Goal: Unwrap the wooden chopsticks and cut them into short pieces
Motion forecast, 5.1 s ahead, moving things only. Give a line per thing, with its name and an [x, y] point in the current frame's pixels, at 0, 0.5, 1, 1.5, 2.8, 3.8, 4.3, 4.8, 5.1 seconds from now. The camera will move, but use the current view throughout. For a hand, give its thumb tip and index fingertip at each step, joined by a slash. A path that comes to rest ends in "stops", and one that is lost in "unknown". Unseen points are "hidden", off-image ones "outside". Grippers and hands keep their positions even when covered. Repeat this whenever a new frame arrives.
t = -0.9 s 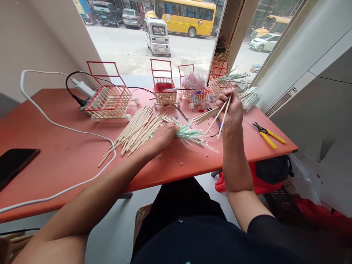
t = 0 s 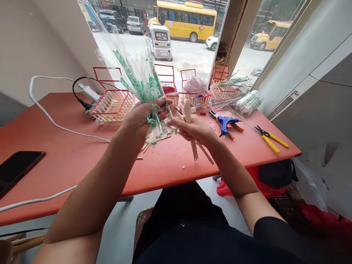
bunch of clear green-printed plastic wrappers: [147, 93] [154, 102] [166, 124] [164, 131] [166, 123] [157, 95] [138, 80] [149, 104] [166, 125]
bunch of bare wooden chopsticks: [192, 133] [186, 134] [201, 122] [208, 118] [234, 113] [217, 119] [188, 134] [193, 131] [207, 116]
pair of wooden chopsticks: [163, 95] [165, 106] [185, 112] [194, 113] [236, 121] hidden hidden hidden hidden
pair of wooden chopsticks: hidden hidden hidden hidden hidden [172, 97] [159, 94] [162, 95] [186, 114]
left hand: [167, 99]/[164, 98] [172, 97]/[168, 104] [182, 132]/[180, 133] [178, 145]/[178, 144] [174, 136]/[165, 135] [177, 107]/[168, 105] [164, 83]/[161, 82] [174, 105]/[170, 110] [181, 132]/[179, 136]
right hand: [165, 115]/[173, 125] [161, 120]/[171, 134] [183, 95]/[196, 111] [199, 85]/[195, 103] [252, 81]/[250, 102] [212, 82]/[210, 98] [161, 124]/[171, 138] [168, 116]/[178, 127] [191, 93]/[192, 107]

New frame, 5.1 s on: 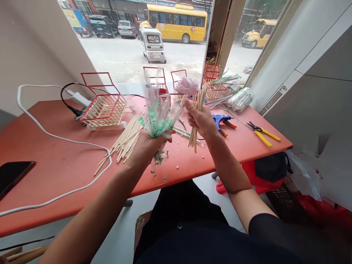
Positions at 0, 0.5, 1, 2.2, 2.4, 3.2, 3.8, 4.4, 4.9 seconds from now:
bunch of clear green-printed plastic wrappers: [157, 126] [157, 141] [176, 126] [142, 92] [133, 88] [164, 125] [155, 130] [183, 122] [144, 89]
bunch of bare wooden chopsticks: [198, 115] [225, 109] [218, 111] [186, 132] [182, 134] [196, 120] [231, 108] [218, 112] [194, 126]
pair of wooden chopsticks: [177, 114] [206, 105] [214, 123] hidden hidden hidden hidden hidden hidden
pair of wooden chopsticks: hidden hidden hidden [159, 95] [155, 107] [182, 111] [217, 100] [218, 126] hidden
left hand: [173, 132]/[171, 136] [166, 152]/[166, 152] [175, 136]/[171, 137] [164, 92]/[159, 94] [152, 86]/[151, 88] [179, 132]/[175, 136] [169, 143]/[164, 145] [178, 129]/[175, 129] [166, 92]/[162, 96]
right hand: [180, 92]/[183, 107] [228, 78]/[216, 89] [225, 77]/[223, 98] [159, 123]/[172, 131] [156, 126]/[168, 137] [174, 98]/[190, 112] [242, 78]/[232, 92] [220, 77]/[221, 97] [169, 108]/[178, 120]

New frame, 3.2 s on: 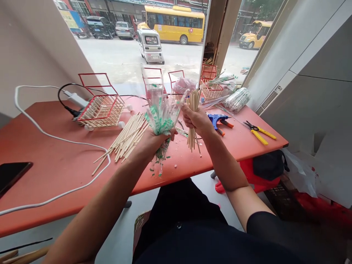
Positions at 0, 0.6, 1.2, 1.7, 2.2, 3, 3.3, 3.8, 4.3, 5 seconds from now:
bunch of clear green-printed plastic wrappers: [161, 125] [152, 130] [181, 122] [140, 89] [130, 93] [155, 123] [162, 130] [170, 121] [182, 124] [166, 114]
bunch of bare wooden chopsticks: [193, 120] [227, 108] [215, 111] [191, 125] [178, 131] [197, 117] [202, 113] [213, 112] [216, 111] [184, 129]
pair of wooden chopsticks: [179, 110] [214, 100] [215, 125] hidden hidden hidden hidden hidden hidden hidden
pair of wooden chopsticks: hidden hidden hidden [160, 91] [152, 109] [173, 111] [183, 113] [215, 118] hidden hidden
pair of wooden chopsticks: hidden hidden hidden [185, 135] [185, 135] [185, 135] [185, 135] [185, 135] [185, 132] [152, 92]
left hand: [176, 131]/[172, 135] [167, 142]/[161, 144] [176, 128]/[173, 128] [163, 92]/[159, 96] [147, 90]/[151, 95] [176, 130]/[172, 133] [176, 142]/[175, 143] [172, 133]/[170, 135] [176, 129]/[176, 130] unknown
right hand: [171, 98]/[187, 111] [237, 78]/[228, 91] [216, 77]/[218, 97] [166, 107]/[175, 119] [158, 125]/[167, 132] [179, 89]/[182, 105] [187, 88]/[189, 102] [219, 76]/[216, 95] [224, 73]/[218, 92] [162, 121]/[168, 130]

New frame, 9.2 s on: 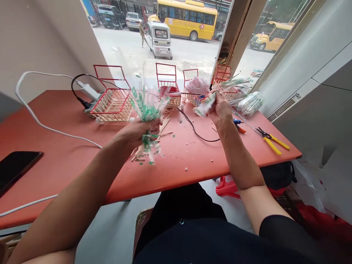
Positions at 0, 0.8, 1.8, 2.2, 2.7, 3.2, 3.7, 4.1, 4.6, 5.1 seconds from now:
bunch of clear green-printed plastic wrappers: [149, 117] [166, 115] [175, 124] [172, 131] [169, 134] [178, 132] [177, 134] [176, 138] stops
single clear plastic wrapper: [208, 105] [197, 108] [200, 115] [193, 114] [187, 117] [191, 115] [190, 113] [186, 117] [177, 129] hidden
left hand: [165, 120]/[156, 125] [162, 126]/[163, 130] [175, 136]/[177, 122] [175, 127]/[170, 129] [169, 133]/[169, 133] [165, 128]/[166, 129] [172, 125]/[165, 131] [184, 133]/[176, 139] [180, 135]/[177, 140] [180, 135]/[172, 137]
right hand: [208, 87]/[204, 92] [164, 132]/[169, 135] [166, 118]/[177, 127] [165, 122]/[176, 128] [155, 124]/[172, 134] [169, 121]/[177, 126] [165, 122]/[171, 127] [164, 129]/[176, 135] [178, 132]/[181, 138] [173, 132]/[179, 135]

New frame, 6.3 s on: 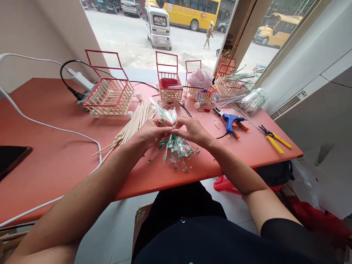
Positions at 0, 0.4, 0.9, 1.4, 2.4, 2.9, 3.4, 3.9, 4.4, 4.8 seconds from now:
bunch of clear green-printed plastic wrappers: [173, 136] [172, 134] [171, 135] [174, 134] [174, 129] [169, 110] [177, 118] [181, 119] [178, 121] [174, 126]
left hand: [179, 131]/[171, 126] [174, 125]/[177, 125] [175, 123]/[175, 126] [176, 124]/[178, 125] [174, 122]/[177, 123] [163, 111]/[163, 115] [160, 102]/[161, 116] [175, 114]/[172, 119] [170, 108]/[166, 122] [176, 110]/[164, 121]
right hand: [170, 131]/[177, 131] [176, 123]/[173, 124] [172, 131]/[174, 126] [176, 125]/[181, 123] [171, 120]/[180, 120] [186, 106]/[195, 112] [188, 97]/[192, 108] [184, 102]/[192, 111] [178, 108]/[188, 113] [181, 109]/[190, 116]

